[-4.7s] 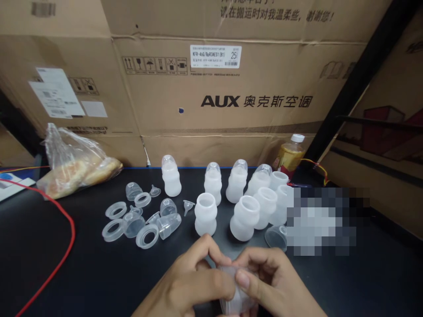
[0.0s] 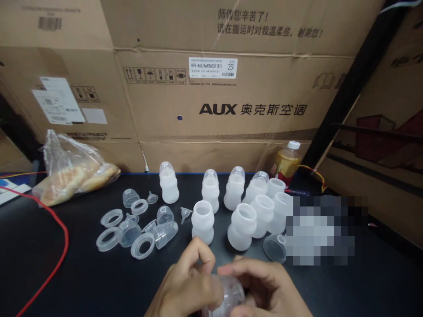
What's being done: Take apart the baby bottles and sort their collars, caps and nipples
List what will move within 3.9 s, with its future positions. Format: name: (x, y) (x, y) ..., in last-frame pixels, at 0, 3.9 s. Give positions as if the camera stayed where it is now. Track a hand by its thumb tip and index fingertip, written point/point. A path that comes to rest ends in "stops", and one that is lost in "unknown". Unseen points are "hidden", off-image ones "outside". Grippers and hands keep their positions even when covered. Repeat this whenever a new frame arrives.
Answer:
clear dome cap: (231, 295) (240, 278)
translucent collar ring: (213, 299) (192, 288)
left hand: (223, 288)/(203, 289) (205, 273)/(211, 293)

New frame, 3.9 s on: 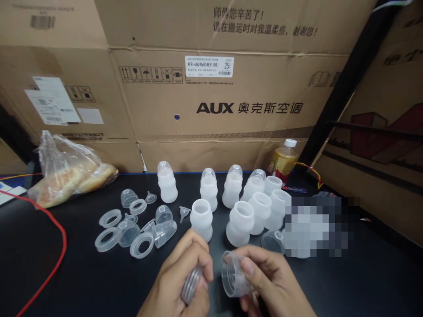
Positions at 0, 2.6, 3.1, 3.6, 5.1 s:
clear dome cap: (238, 274) (174, 246) (173, 239) (171, 238) (173, 233)
translucent collar ring: (191, 284) (143, 236) hidden hidden hidden
left hand: (204, 269)/(209, 289) (162, 239)/(163, 230) (168, 245)/(169, 243) (169, 245)/(166, 248) (161, 242)/(160, 252)

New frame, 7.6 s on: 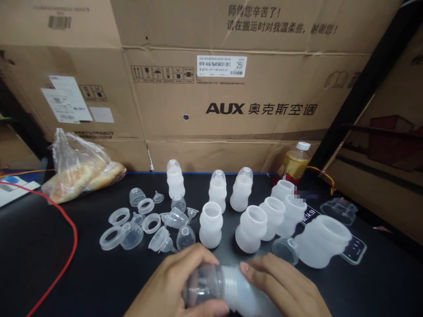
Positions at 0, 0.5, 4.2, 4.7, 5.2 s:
slim frosted baby bottle: (248, 293) (255, 285) (229, 192) stops
clear dome cap with collar: (204, 286) (182, 267) (172, 250) stops
clear silicone nipple: (213, 284) (187, 245) stops
open frosted baby bottle: (211, 225) (211, 225) hidden (238, 218) (238, 218)
left hand: (226, 308)/(216, 276) (193, 275)/(200, 252) (176, 249)/(188, 217) (192, 256)/(201, 220) (180, 268)/(193, 228)

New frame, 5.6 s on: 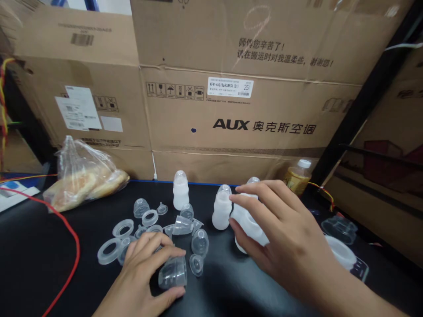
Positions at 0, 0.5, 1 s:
clear dome cap with collar: (172, 273) (183, 272) hidden
left hand: (172, 279)/(181, 259) (170, 278)/(183, 251) unknown
right hand: (236, 212)/(231, 203) (228, 202)/(224, 184) (227, 201)/(220, 190)

